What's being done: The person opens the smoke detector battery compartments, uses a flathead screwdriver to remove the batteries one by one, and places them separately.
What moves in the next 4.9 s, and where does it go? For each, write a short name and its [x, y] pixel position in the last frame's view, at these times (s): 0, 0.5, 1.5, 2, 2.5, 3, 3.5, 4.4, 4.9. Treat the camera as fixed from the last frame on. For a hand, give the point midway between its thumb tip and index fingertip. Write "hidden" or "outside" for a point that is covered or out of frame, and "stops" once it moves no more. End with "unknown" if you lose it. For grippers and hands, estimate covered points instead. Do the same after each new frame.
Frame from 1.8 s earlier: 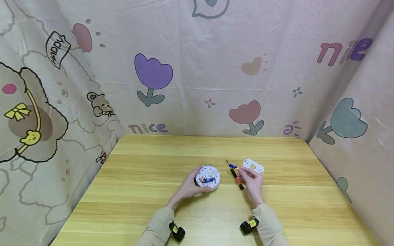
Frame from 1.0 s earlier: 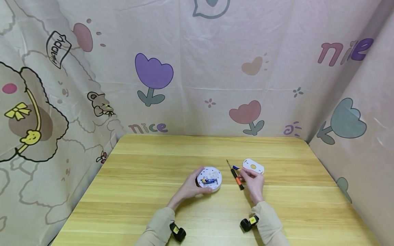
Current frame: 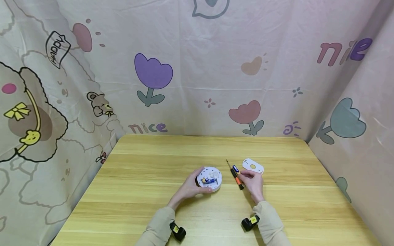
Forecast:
right hand: [237, 176] [236, 176] [235, 173] [230, 171] [221, 174] [211, 179] [206, 184] stops

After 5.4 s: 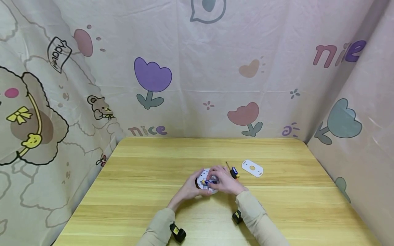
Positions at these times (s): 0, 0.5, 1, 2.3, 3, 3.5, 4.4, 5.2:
blue and yellow battery: [209, 182] [209, 181] [211, 178] [223, 165] [236, 162] [241, 166] [240, 170] [238, 171]
right hand: [204, 187] [205, 185] [207, 181] [222, 169] [235, 166] [239, 169] [239, 173] [238, 175]

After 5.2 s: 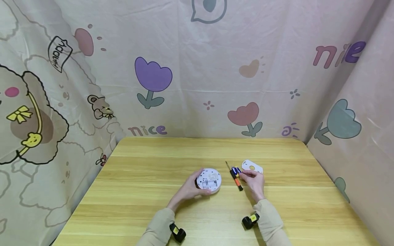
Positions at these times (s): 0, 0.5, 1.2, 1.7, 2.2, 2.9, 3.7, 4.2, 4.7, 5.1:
right hand: [238, 175] [238, 175] [237, 175] [237, 175] [237, 175] [238, 174] [237, 175] [247, 171] [255, 168] [256, 169]

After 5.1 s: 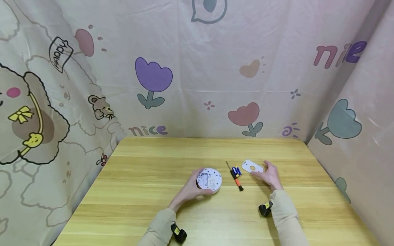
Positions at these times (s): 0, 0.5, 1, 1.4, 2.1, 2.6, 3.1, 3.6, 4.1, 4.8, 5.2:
white oval mounting plate: [252, 167] [253, 168] [252, 168] [253, 168] [254, 167] [256, 166] [252, 163] [241, 164] [228, 168] [215, 175] [212, 178]
right hand: [256, 169] [255, 171] [254, 172] [254, 173] [254, 172] [257, 170] [254, 168] [242, 169] [228, 173] [215, 179] [212, 182]

